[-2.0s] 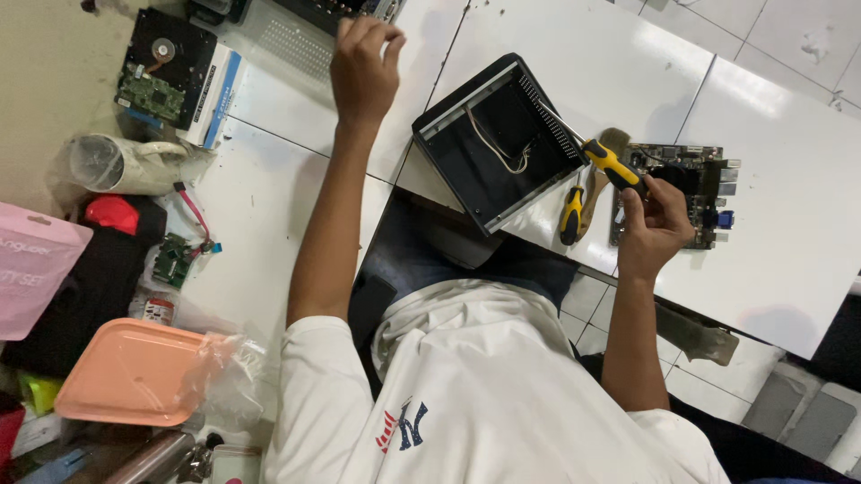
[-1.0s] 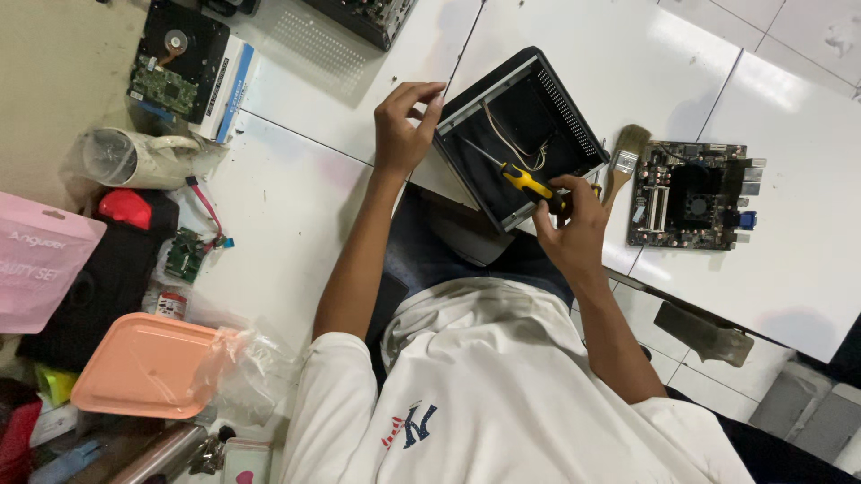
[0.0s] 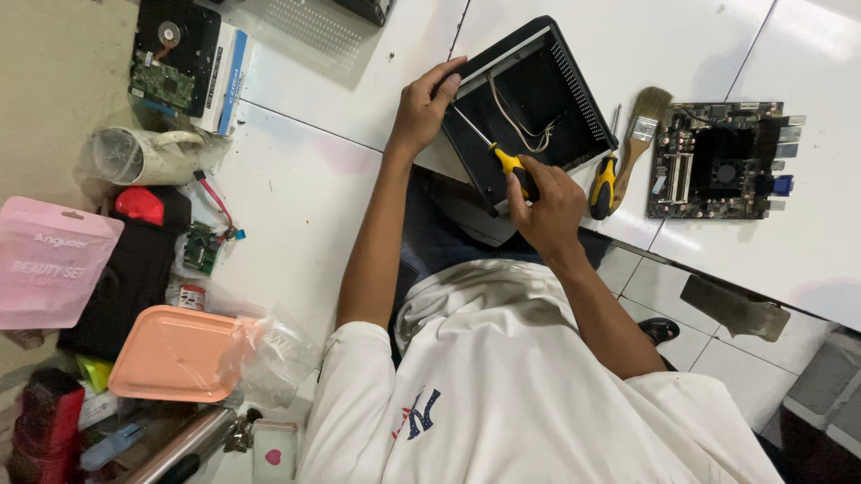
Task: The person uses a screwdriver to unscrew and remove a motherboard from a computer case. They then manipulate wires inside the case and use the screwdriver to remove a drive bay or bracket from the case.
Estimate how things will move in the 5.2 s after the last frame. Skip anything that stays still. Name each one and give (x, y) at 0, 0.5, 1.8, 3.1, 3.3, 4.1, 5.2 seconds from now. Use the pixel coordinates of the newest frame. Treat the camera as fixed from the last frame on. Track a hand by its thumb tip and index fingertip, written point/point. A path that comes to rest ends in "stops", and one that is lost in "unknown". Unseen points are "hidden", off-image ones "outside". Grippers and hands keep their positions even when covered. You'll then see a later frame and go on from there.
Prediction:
long yellow and black screwdriver: (500, 156) (510, 156) (516, 153) (516, 151) (513, 153) (515, 147) (520, 139)
empty black computer case: (527, 116) (535, 92) (541, 90) (544, 83) (548, 84) (545, 85) (545, 95)
black front panel with green circuit board and wires: (495, 51) (475, 49) (477, 49) stops
left hand: (457, 77)/(466, 59) (446, 94)/(447, 72) (438, 103)/(446, 74) (440, 104)/(447, 74) stops
right hand: (510, 175)/(520, 158) (524, 169)/(538, 158) (524, 168)/(538, 153) (524, 169)/(538, 152) (526, 172)/(534, 156) (521, 161)/(529, 140) (535, 146)/(534, 144)

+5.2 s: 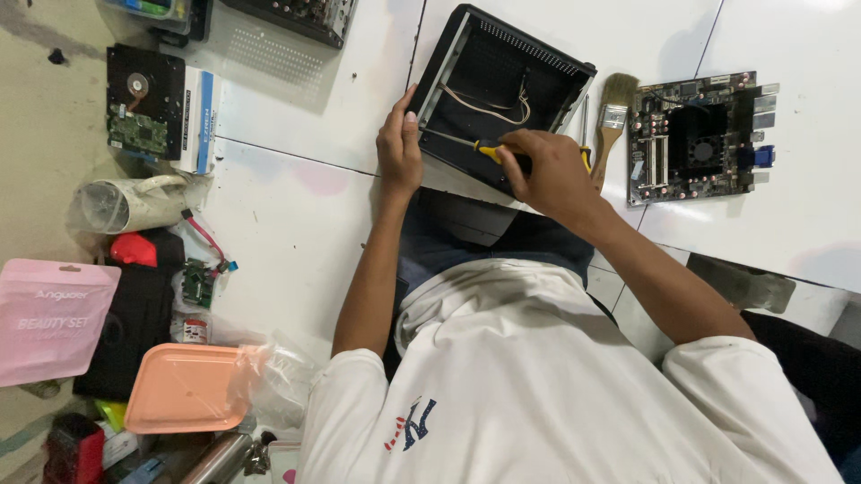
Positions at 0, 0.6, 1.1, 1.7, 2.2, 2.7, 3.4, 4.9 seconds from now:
left hand: (409, 115)/(413, 88) (408, 116)/(412, 88) (407, 116)/(412, 90) (407, 118)/(412, 91) (420, 139)/(412, 93) (411, 143)/(413, 92) (411, 138)/(413, 92) (411, 133)/(415, 93)
right hand: (499, 151)/(499, 150) (504, 152)/(513, 151) (496, 163)/(519, 140) (502, 163)/(508, 154) (506, 168)/(505, 155) (496, 169)/(517, 149) (510, 157)/(527, 143) (514, 157)/(523, 142)

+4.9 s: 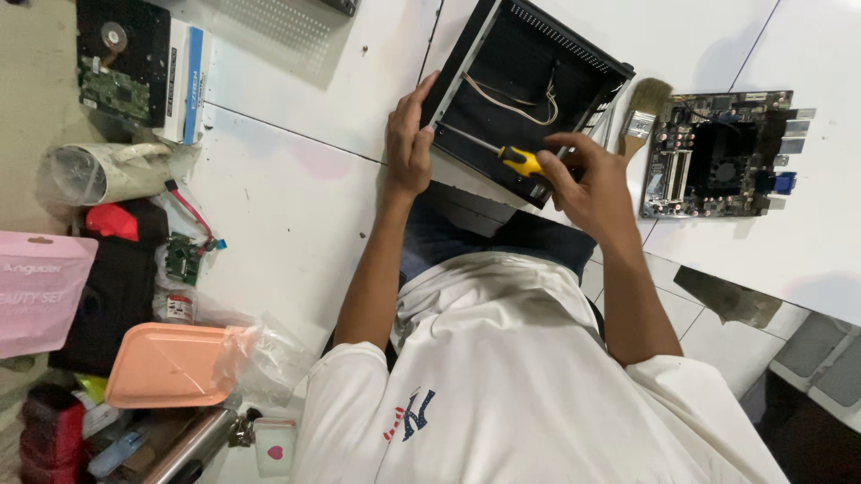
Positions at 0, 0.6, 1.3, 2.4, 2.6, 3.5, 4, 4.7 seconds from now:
long yellow and black screwdriver: (509, 155) (508, 146) (515, 148) (506, 150) (533, 141) (519, 145) (515, 140) (539, 136)
left hand: (428, 122)/(435, 75) (429, 122)/(436, 75) (430, 122)/(435, 75) (429, 119)/(436, 75) (429, 120)/(437, 74) (430, 121)/(438, 75) (431, 121)/(438, 76) (452, 124)/(430, 76)
right hand: (536, 161)/(547, 144) (532, 161)/(547, 143) (544, 156)/(546, 146) (530, 173)/(530, 149) (553, 170)/(565, 147) (542, 168)/(544, 144) (540, 164)/(541, 137) (560, 162)/(568, 137)

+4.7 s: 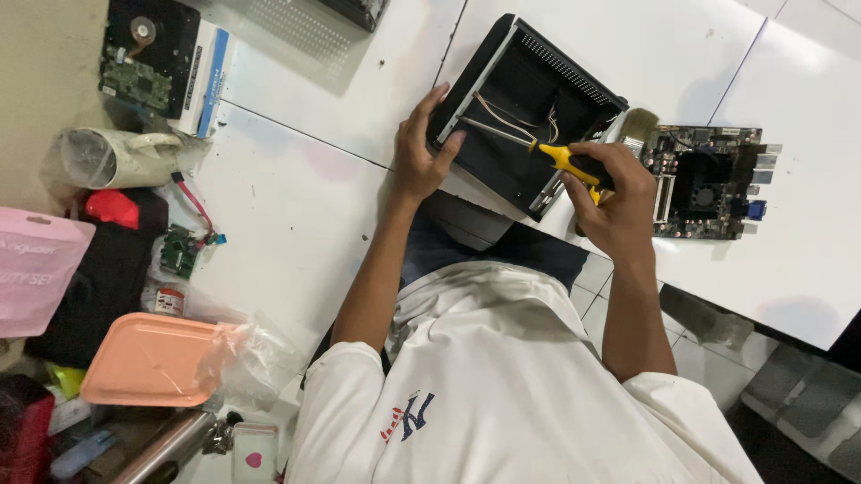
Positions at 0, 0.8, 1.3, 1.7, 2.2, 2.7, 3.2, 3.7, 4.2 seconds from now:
long yellow and black screwdriver: (543, 148) (555, 154) (669, 56) (629, 46) stops
left hand: (461, 134)/(445, 88) (374, 94)/(373, 81) (371, 93)/(373, 77) (331, 88)/(328, 73) (370, 84)/(316, 56) (414, 79)/(383, 43) (411, 81)/(383, 45) (413, 85)/(394, 45) (428, 75)/(438, 52)
right hand: (562, 173)/(571, 149) (579, 173)/(591, 155) (681, 81)/(697, 62) (638, 68)/(657, 47) (634, 70)/(657, 54) (633, 68)/(655, 53) (625, 71)/(649, 55) (623, 68)/(648, 55) (661, 41)/(669, 38)

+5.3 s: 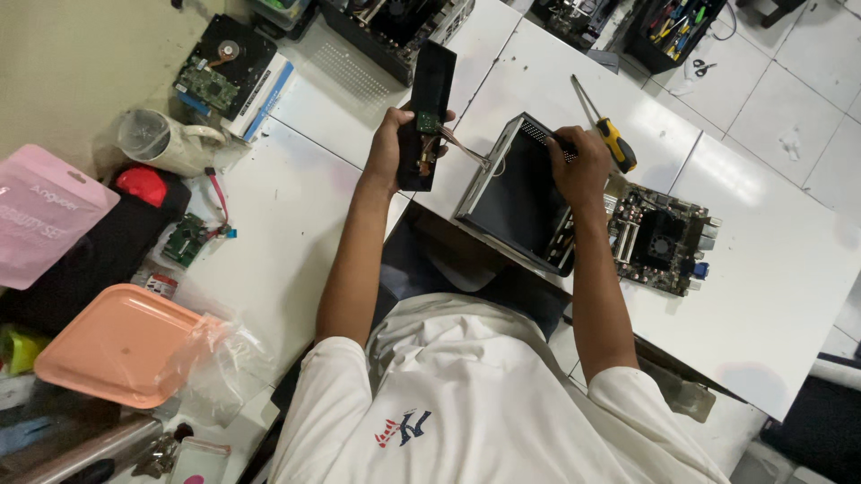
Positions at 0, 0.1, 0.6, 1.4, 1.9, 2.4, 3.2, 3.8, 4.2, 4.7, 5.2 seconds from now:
empty black computer case: (522, 194) (518, 195) (516, 197) (518, 198) (517, 191) (514, 194) (518, 199) (519, 206) (529, 169) (715, 195) (689, 231)
black front panel with green circuit board and wires: (426, 117) (424, 115) (334, 104) (314, 125) (357, 163) (364, 193) (362, 193) (461, 127) (464, 125) (464, 125) (470, 136)
left hand: (422, 113)/(437, 97) (417, 111)/(434, 93) (366, 100)/(332, 54) (329, 126)/(324, 86) (375, 159)/(381, 159) (368, 179)/(363, 170) (376, 214)/(350, 178) (461, 151)/(454, 125) (461, 152)/(455, 123) (457, 149)/(454, 123) (462, 162)/(460, 120)
right hand: (546, 139)/(555, 134) (543, 139)/(552, 134) (536, 140)/(544, 138) (540, 142)/(547, 139) (542, 145)/(549, 143) (539, 142)/(547, 141) (535, 144)/(547, 143) (555, 159)/(557, 157) (587, 136)/(589, 139) (772, 220)/(771, 239) (737, 251)/(735, 264)

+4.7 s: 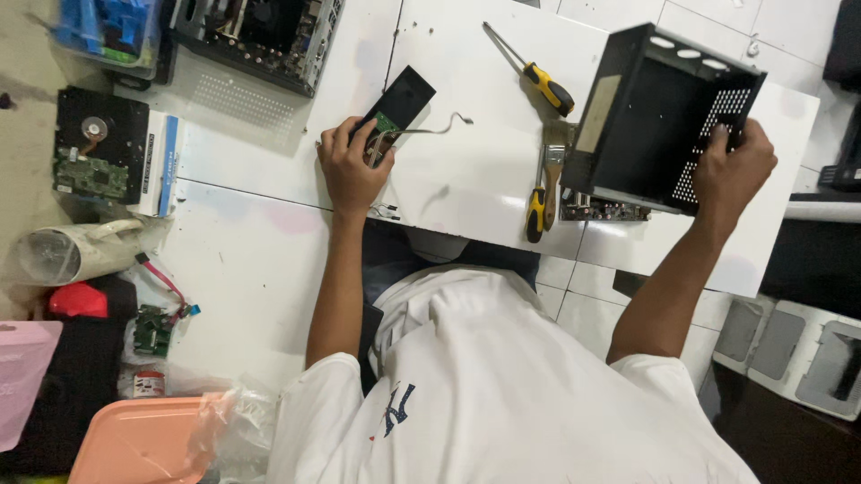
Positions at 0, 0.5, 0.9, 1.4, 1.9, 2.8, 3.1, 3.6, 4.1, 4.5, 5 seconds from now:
long yellow and black screwdriver: (531, 71) (531, 71) (531, 71) (530, 70) (503, 102) (440, 123) (433, 120) (436, 115) (437, 112) (436, 110) (422, 108)
empty black computer case: (662, 121) (644, 155) (633, 161) stops
black front panel with green circuit board and wires: (387, 118) (397, 129) (396, 134) (402, 134) (410, 136) stops
left hand: (389, 147)/(375, 122) (398, 159)/(381, 118) (388, 145)/(372, 117) (404, 154)/(393, 129) (417, 152)/(409, 134) (423, 157)/(418, 146) (422, 155)/(418, 146) stops
right hand: (722, 129)/(724, 150) (695, 161)/(695, 175) (692, 132)/(733, 117) (527, 72)/(531, 52) (528, 108)/(511, 77) (448, 100)/(456, 96) (445, 92)/(450, 93) (447, 87)/(453, 87) (449, 83)/(456, 83) (442, 81)/(468, 76) (453, 95)/(425, 83)

